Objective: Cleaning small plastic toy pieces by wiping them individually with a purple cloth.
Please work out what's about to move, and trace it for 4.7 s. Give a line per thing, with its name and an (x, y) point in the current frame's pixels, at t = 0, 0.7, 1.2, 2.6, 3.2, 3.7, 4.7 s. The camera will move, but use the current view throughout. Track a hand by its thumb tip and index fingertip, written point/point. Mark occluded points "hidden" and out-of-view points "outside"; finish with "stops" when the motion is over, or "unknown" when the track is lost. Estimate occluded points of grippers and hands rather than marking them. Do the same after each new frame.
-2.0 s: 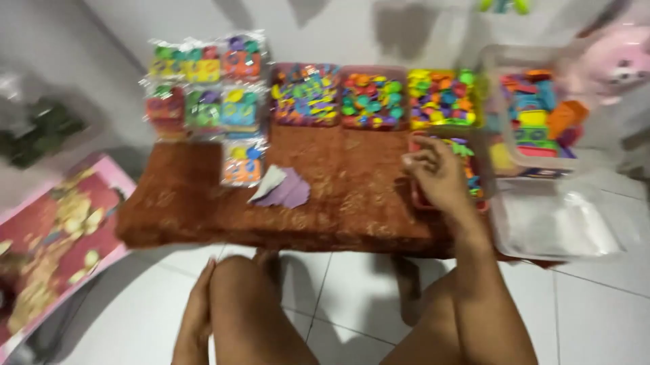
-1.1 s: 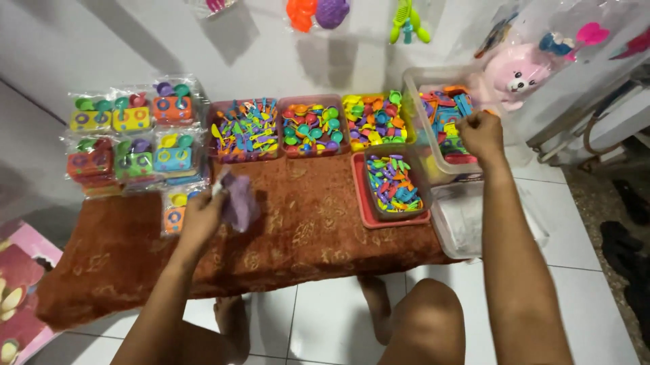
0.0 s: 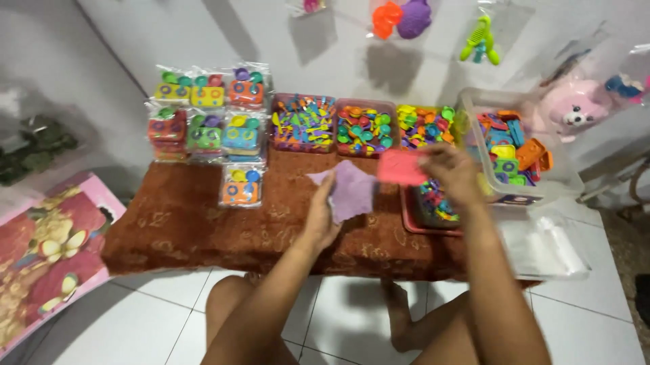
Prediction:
purple and white cloth: (348, 190) (373, 165) (347, 178) (342, 183) (348, 174) (337, 185) (345, 183)
pink-red toy stove: (402, 167) (358, 181) (327, 185) (328, 199) (333, 195) (332, 197) (330, 201)
left hand: (332, 173)/(340, 175) (350, 182)/(316, 160) (318, 167)/(335, 155) (320, 168)/(340, 168) (317, 167)/(346, 170) (316, 165)/(331, 164) (329, 180)/(344, 172)
right hand: (424, 162)/(427, 149) (364, 182)/(373, 171) (331, 204)/(332, 208) (342, 209)/(340, 208) (345, 201)/(339, 198) (335, 207)/(337, 212) (342, 206)/(343, 219)

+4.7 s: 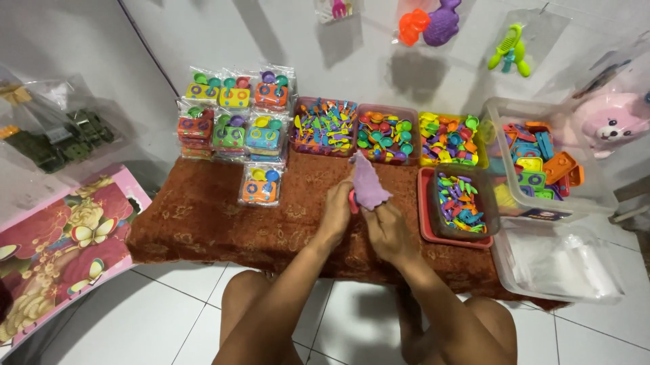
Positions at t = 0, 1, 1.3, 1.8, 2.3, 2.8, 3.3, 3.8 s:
purple and white cloth: (369, 184) (392, 177) (387, 177) (394, 180) (372, 189) (366, 192) (355, 199) (353, 199)
pink-red toy stove: (352, 201) (376, 181) (372, 190) (368, 195) (350, 195) (348, 197) hidden hidden
left hand: (352, 180)/(368, 173) (382, 199)/(380, 162) (378, 193)/(376, 165) (361, 180)/(371, 191) (342, 165)/(359, 180) (348, 170)/(359, 183) (329, 165)/(348, 174) (329, 164)/(350, 173)
right hand: (364, 207)/(364, 220) (391, 189)/(381, 179) (381, 191)/(372, 214) (388, 190)/(382, 185) (366, 211)/(362, 182) (359, 210)/(358, 216) (345, 220)/(348, 207) (343, 221)/(343, 204)

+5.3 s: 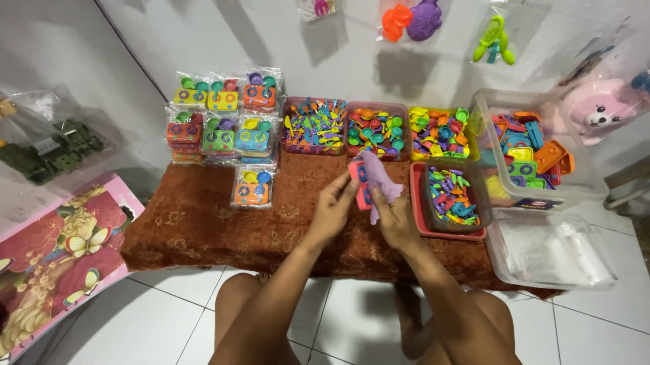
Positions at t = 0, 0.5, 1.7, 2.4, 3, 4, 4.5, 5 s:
purple and white cloth: (380, 180) (384, 181) (380, 179) (356, 204) (355, 298) outside outside (405, 354)
pink-red toy stove: (360, 185) (359, 192) (360, 191) (335, 188) (329, 268) (324, 332) (330, 350) (358, 363)
left hand: (360, 186)/(360, 166) (350, 178)/(366, 186) (352, 180)/(360, 172) (322, 177)/(336, 171) (321, 266)/(328, 247) (314, 327)/(329, 312) (325, 342)/(325, 333) (352, 360)/(346, 349)
right hand: (372, 190)/(374, 218) (378, 189)/(374, 176) (374, 188)/(372, 214) (343, 224)/(348, 217) (347, 323)/(343, 325) outside outside/(356, 347) (383, 362)/(370, 351)

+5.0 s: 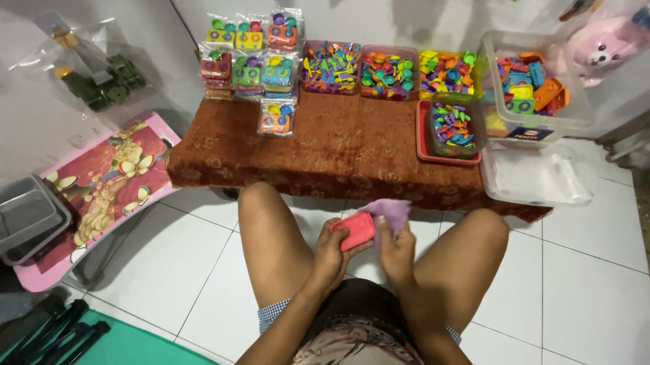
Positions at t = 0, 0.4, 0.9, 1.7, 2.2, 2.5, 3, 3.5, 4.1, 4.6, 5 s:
purple and white cloth: (390, 216) (347, 220) (348, 224) (341, 231) (345, 225) (347, 226) (341, 228) (342, 230) (348, 227) (348, 235) (340, 238)
pink-red toy stove: (354, 230) (335, 228) (334, 230) (334, 219) (330, 234) (332, 235) (328, 226) (325, 216) (328, 228) (333, 226) (331, 219)
left hand: (350, 227)/(346, 222) (329, 222)/(338, 206) (328, 227)/(336, 208) (325, 223)/(334, 208) (320, 224)/(333, 209) (321, 224)/(335, 212) (320, 225)/(330, 220) (314, 215)/(327, 205) (310, 221)/(325, 205) (315, 221)/(330, 205) (312, 220)/(323, 203)
right hand: (373, 221)/(363, 214) (353, 246)/(343, 218) (364, 246)/(348, 216) (353, 256)/(334, 234) (358, 251)/(340, 225) (358, 255)/(337, 226) (355, 246)/(335, 229) (353, 258)/(336, 236) (361, 252)/(350, 231) (357, 253)/(343, 234) (343, 255)/(336, 238)

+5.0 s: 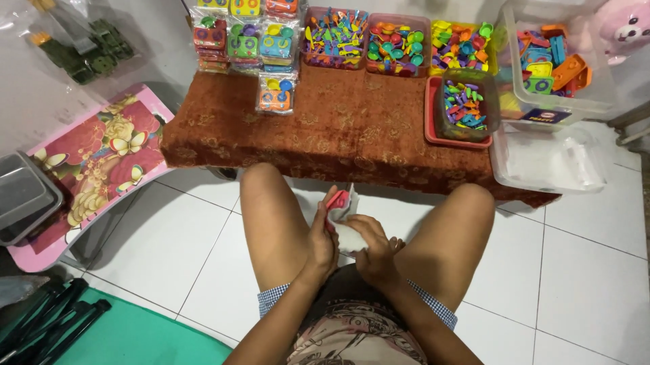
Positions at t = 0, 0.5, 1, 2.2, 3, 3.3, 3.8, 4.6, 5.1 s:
purple and white cloth: (347, 225) (355, 211) (357, 213) (359, 211) (368, 212) (362, 213) (361, 203) (363, 216) (370, 215)
pink-red toy stove: (337, 205) (341, 215) (339, 215) (342, 215) (345, 216) (343, 218) (349, 212) (347, 223) (329, 213)
left hand: (318, 206)/(329, 188) (329, 210)/(335, 191) (326, 211)/(335, 191) (327, 207)/(338, 193) (330, 210)/(339, 191) (333, 212)/(341, 193) (348, 216)/(347, 198) (373, 246)/(338, 190) (309, 204)/(327, 189)
right hand: (351, 244)/(343, 225) (361, 233)/(363, 216) (363, 219)/(363, 214) (375, 242)/(364, 212) (383, 211)/(378, 209) (374, 234)/(362, 207) (378, 241)/(358, 209) (366, 242)/(358, 213) (385, 217)/(369, 236)

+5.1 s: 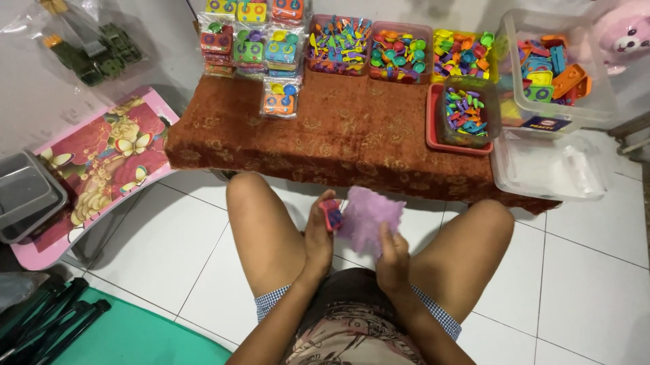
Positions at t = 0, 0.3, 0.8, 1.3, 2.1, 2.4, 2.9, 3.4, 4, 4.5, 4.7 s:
purple and white cloth: (371, 218) (352, 210) (351, 222) (364, 214) (364, 217) (363, 215) (355, 218) (354, 220) (337, 236) (345, 215) (353, 212)
pink-red toy stove: (331, 215) (344, 232) (330, 218) (341, 223) (343, 223) (341, 223) (341, 224) (333, 221) (322, 217) (320, 218) (337, 223)
left hand: (312, 206)/(329, 191) (334, 215)/(349, 205) (326, 210)/(343, 192) (331, 215)/(338, 194) (324, 212)/(347, 198) (319, 210)/(343, 199) (330, 215)/(350, 204) (339, 212)/(350, 209) (318, 197)/(346, 213) (299, 206)/(324, 195) (312, 210)/(336, 198)
right hand: (386, 220)/(370, 239) (354, 234)/(344, 241) (349, 249)/(342, 253) (356, 235)/(357, 247) (356, 239)/(355, 231) (358, 233)/(353, 232) (354, 236)/(345, 228) (349, 239)/(348, 244) (337, 248)/(333, 225) (337, 246)/(331, 219) (354, 228)/(351, 202)

